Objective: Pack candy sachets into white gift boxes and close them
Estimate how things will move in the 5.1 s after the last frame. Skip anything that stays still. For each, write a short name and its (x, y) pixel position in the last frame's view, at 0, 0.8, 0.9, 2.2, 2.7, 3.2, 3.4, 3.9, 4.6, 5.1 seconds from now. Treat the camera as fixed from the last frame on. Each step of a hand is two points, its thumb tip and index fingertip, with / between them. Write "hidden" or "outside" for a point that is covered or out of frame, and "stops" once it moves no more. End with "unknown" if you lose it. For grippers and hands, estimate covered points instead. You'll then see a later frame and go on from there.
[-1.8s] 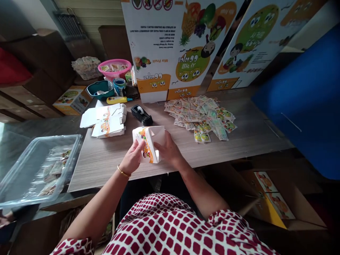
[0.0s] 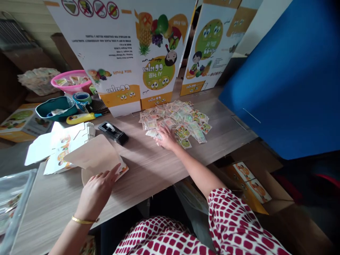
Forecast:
white gift box with orange print: (102, 161) (95, 161) (94, 159) (100, 144) stops
black tape dispenser: (113, 133) (107, 130) (106, 128) (112, 128) stops
stack of candy sachets: hidden hidden hidden (134, 163) (135, 162) (131, 166) (133, 165) (132, 173) (131, 167) (139, 160)
left hand: (116, 176)/(118, 164) (108, 175)/(114, 164) (108, 173)/(114, 162) (135, 161)/(137, 158) (136, 160)/(137, 159) (130, 162)/(132, 160) (131, 165)/(134, 161) (135, 171)/(134, 166) (132, 165)/(132, 161) (139, 162)/(141, 158)
right hand: (156, 137)/(157, 130) (112, 139)/(118, 125) (110, 137)/(116, 123) (164, 148)/(168, 146) (157, 131)/(163, 129) (149, 142)/(153, 146) (133, 169)/(141, 171) (163, 147)/(165, 145) (139, 158)/(140, 156) (149, 140)/(149, 141)

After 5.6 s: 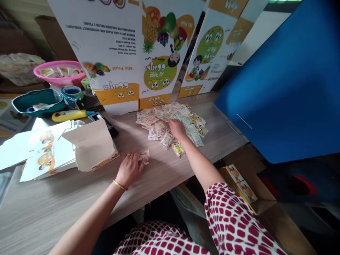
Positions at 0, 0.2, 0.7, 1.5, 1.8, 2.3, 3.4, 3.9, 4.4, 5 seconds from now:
stack of candy sachets: (142, 158) (141, 162) (142, 163) (144, 165) (145, 167) (144, 166) (143, 166) (144, 164) stops
left hand: (141, 162)/(142, 156) (143, 164)/(144, 160) (142, 166)/(143, 162) (142, 170)/(144, 161) (145, 173)/(146, 170) (142, 171)/(143, 164) (141, 170)/(143, 158) (141, 170)/(144, 157) (142, 171)/(145, 160) (142, 170)/(144, 158)
right hand: (169, 123)/(166, 120) (151, 133)/(151, 133) (168, 117)/(167, 117) (152, 139)/(151, 138) (140, 154)/(139, 161) (151, 143)/(150, 140) (168, 127)/(164, 123) (158, 132)/(158, 127) (147, 141)/(147, 137) (155, 139)/(157, 135)

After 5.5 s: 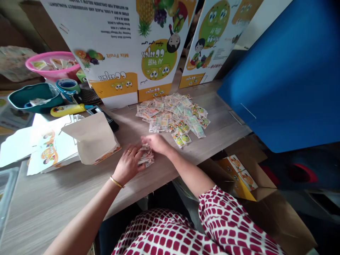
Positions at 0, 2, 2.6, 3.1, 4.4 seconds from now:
white gift box with orange print: (95, 140) (95, 140) (108, 143) (102, 139) (102, 139)
stack of candy sachets: (145, 156) (147, 157) (99, 137) (104, 141) (104, 143)
left hand: (145, 162)/(145, 151) (148, 166)/(147, 150) (104, 145)/(88, 136) (111, 141)/(104, 133) (140, 146)/(142, 144)
right hand: (142, 138)/(144, 140) (137, 125)/(132, 120) (116, 131)/(117, 131) (137, 112)/(140, 105) (149, 130)/(148, 131)

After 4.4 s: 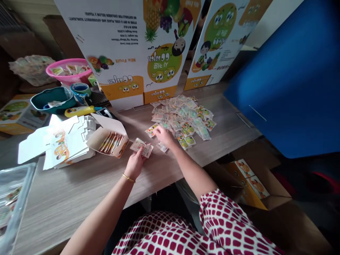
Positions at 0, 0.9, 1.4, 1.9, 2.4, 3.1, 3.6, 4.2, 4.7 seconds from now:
stack of candy sachets: (142, 148) (145, 156) (149, 147) (153, 153) (151, 150) (150, 146) (153, 152) (155, 156) (156, 163)
left hand: (145, 146)/(146, 144) (149, 156)/(146, 153) (152, 145)/(153, 144) (150, 158)/(153, 153) (148, 156)/(151, 146) (147, 152)/(149, 142) (148, 157)/(152, 145) (150, 158)/(155, 149) (153, 166)/(154, 161)

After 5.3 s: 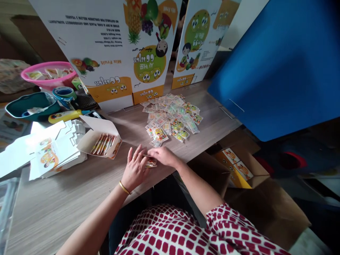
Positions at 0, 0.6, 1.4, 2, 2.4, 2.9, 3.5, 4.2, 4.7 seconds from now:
stack of candy sachets: (150, 161) (151, 158) (150, 155) stops
left hand: (148, 166)/(151, 158) (148, 164)/(151, 158) (147, 159)/(149, 147) (146, 161)/(148, 149) (147, 160)/(150, 150) (147, 160)/(149, 148) (147, 159)/(148, 149) (148, 159)/(148, 148) (150, 161)/(150, 145)
right hand: (153, 146)/(151, 147) (153, 148)/(150, 149) (160, 121)/(156, 116) (157, 134)/(163, 132) (155, 146)/(148, 145) (155, 129)/(153, 128) (152, 124)/(149, 122) (159, 119)/(156, 117) (151, 159)/(146, 143)

